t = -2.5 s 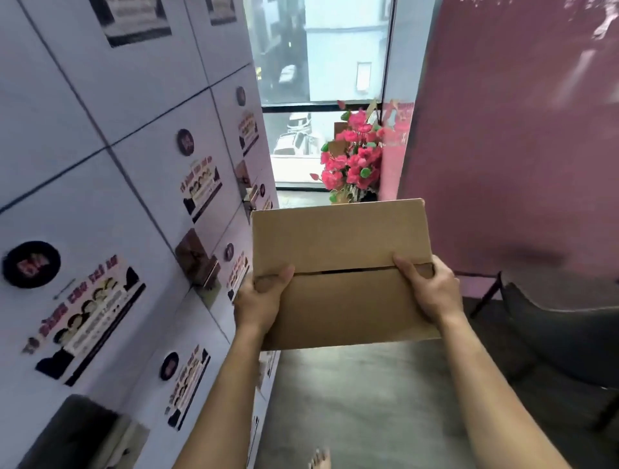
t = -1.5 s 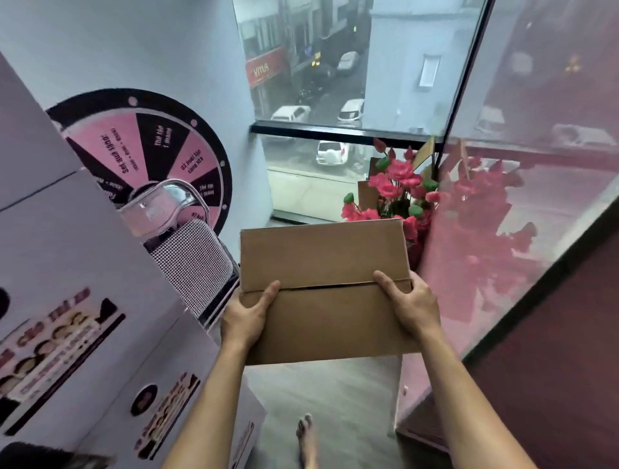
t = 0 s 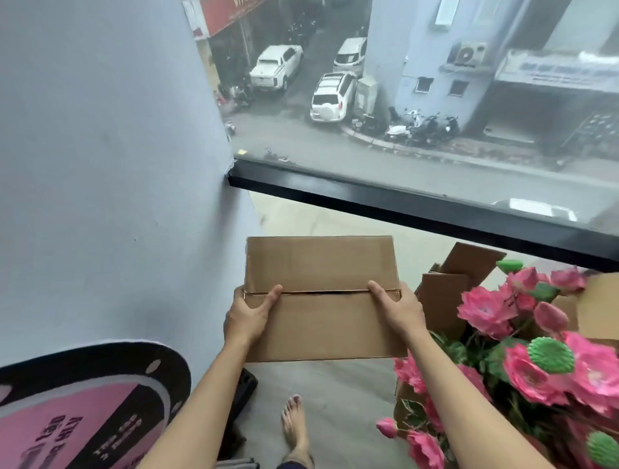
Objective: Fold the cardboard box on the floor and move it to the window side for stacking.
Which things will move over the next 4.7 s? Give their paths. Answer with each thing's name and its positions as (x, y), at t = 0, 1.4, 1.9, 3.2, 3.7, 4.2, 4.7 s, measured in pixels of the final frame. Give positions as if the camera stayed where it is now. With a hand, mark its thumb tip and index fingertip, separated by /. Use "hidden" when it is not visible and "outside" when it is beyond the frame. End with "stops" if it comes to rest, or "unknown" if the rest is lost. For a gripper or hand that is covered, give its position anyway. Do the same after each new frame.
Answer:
plain brown cardboard box: (323, 296) (310, 308) (312, 312) (287, 298) (287, 298) (287, 298) hidden
left hand: (279, 279)/(258, 285) (293, 299)/(277, 301) (296, 302)/(279, 300) (295, 297)/(291, 281) (319, 287)/(316, 270) (398, 398)/(399, 365) outside
right hand: (369, 278)/(378, 282) (331, 308)/(343, 315) (331, 315)/(342, 322) (317, 299)/(328, 287) (337, 293)/(357, 282) (414, 447)/(445, 444) outside

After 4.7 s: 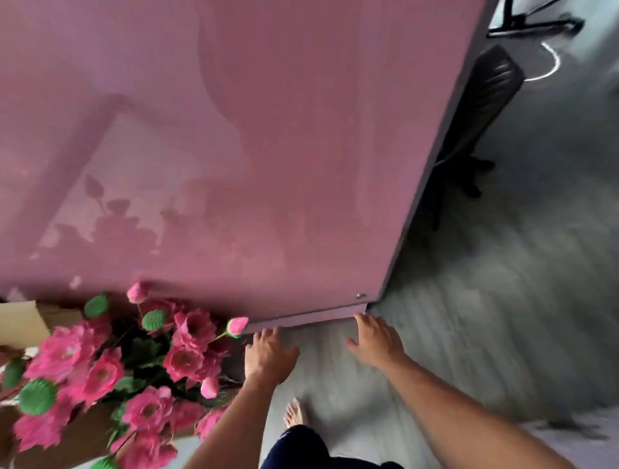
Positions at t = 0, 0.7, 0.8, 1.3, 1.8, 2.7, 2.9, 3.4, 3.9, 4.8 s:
left hand: (297, 346)/(282, 329) (456, 267)/(454, 253) (480, 260)/(477, 246) (577, 204)/(563, 195) outside outside outside outside outside outside
right hand: (345, 337)/(357, 316) (484, 270)/(498, 275) (510, 268)/(523, 275) (603, 217)/(616, 225) outside outside outside outside outside outside

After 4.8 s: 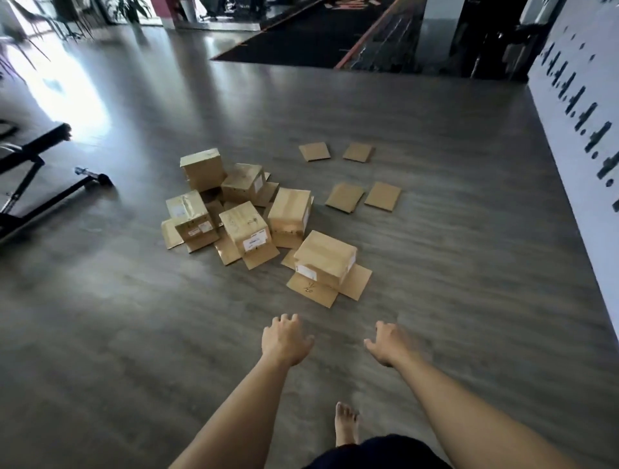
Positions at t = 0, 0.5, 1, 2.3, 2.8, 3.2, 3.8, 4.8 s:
PICO cardboard box with handwritten numbers: (325, 262) (325, 262) (325, 262) (325, 259) (342, 258) (342, 259) (352, 232) (346, 241)
left hand: (311, 334)/(299, 322) (315, 238)/(305, 230) (300, 193)/(295, 189) (314, 242)/(304, 241) (334, 239)/(325, 241) (334, 238)/(328, 241) (338, 219)/(335, 214) (329, 236)/(327, 236)
right hand: (363, 338)/(377, 330) (350, 246)/(362, 246) (325, 200)/(337, 203) (340, 252)/(355, 251) (359, 251)/(374, 251) (360, 252)/(376, 256) (364, 233)/(381, 235) (353, 252)/(363, 251)

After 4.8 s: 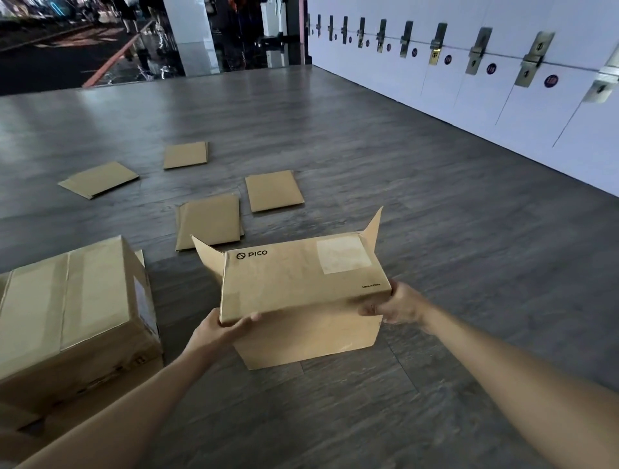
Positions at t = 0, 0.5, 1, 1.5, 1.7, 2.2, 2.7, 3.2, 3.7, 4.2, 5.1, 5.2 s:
PICO cardboard box with handwritten numbers: (304, 295) (311, 288) (310, 244) (313, 280) (314, 281) (315, 281) (311, 278) (311, 280) (313, 280) (312, 287) (306, 292) (306, 292)
left hand: (257, 310)/(240, 313) (254, 259)/(240, 271) (257, 263)/(238, 248) (260, 313)/(254, 299) (264, 326)/(259, 320) (262, 333)/(248, 331) (271, 295)/(262, 290) (267, 310)/(240, 285) (262, 301)/(242, 281) (248, 277)/(247, 300) (225, 306)/(178, 287) (222, 299)/(177, 289)
right hand: (358, 311)/(363, 291) (354, 254)/(372, 262) (355, 260)/(375, 237) (358, 309)/(382, 286) (360, 314)/(382, 299) (369, 328)/(382, 322) (340, 305)/(350, 290) (354, 298)/(375, 261) (348, 283)/(386, 238) (377, 286)/(378, 272) (325, 341)/(331, 303) (325, 339)/(331, 301)

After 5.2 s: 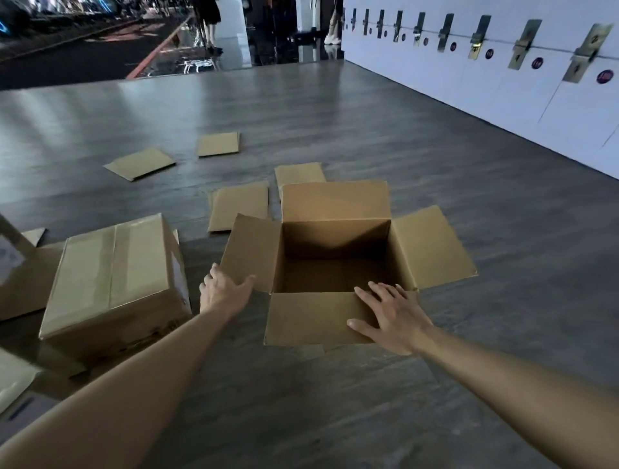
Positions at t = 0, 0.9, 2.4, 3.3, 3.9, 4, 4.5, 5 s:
PICO cardboard box with handwritten numbers: (334, 274) (342, 273) (343, 269) (339, 264) (340, 274) (340, 283) (337, 294) (335, 290)
left hand: (253, 274)/(213, 263) (333, 312)/(315, 274) (336, 285)/(314, 277) (318, 262)/(305, 240) (318, 283)/(304, 261) (319, 291)/(304, 271) (290, 247)/(265, 243) (295, 218)/(280, 217)
right hand: (350, 318)/(357, 285) (364, 287)/(379, 259) (370, 338)/(353, 276) (362, 256)/(390, 235) (364, 273)/(388, 251) (365, 280)/(390, 257) (367, 293)/(391, 269) (368, 291)/(390, 270)

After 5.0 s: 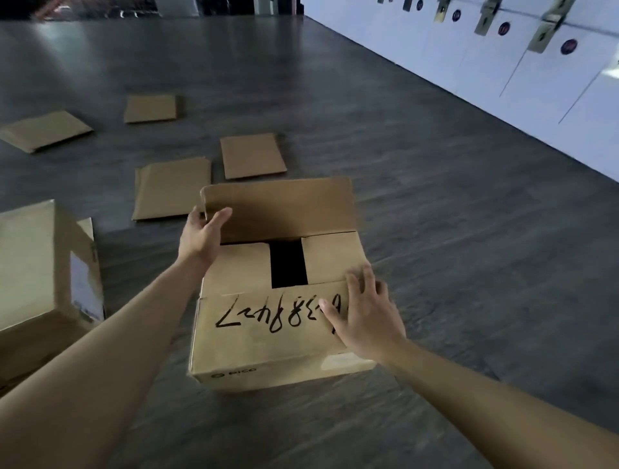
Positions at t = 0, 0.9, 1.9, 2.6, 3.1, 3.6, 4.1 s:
PICO cardboard box with handwritten numbers: (282, 298) (291, 310) (292, 306) (308, 212) outside hidden hidden
left hand: (229, 208)/(212, 206) (262, 319)/(247, 278) (227, 283)/(209, 314) (242, 186)/(231, 216) outside unknown
right hand: (322, 300)/(349, 269) (317, 304)/(328, 263) (337, 271)/(362, 286) (367, 183)/(380, 212) unknown

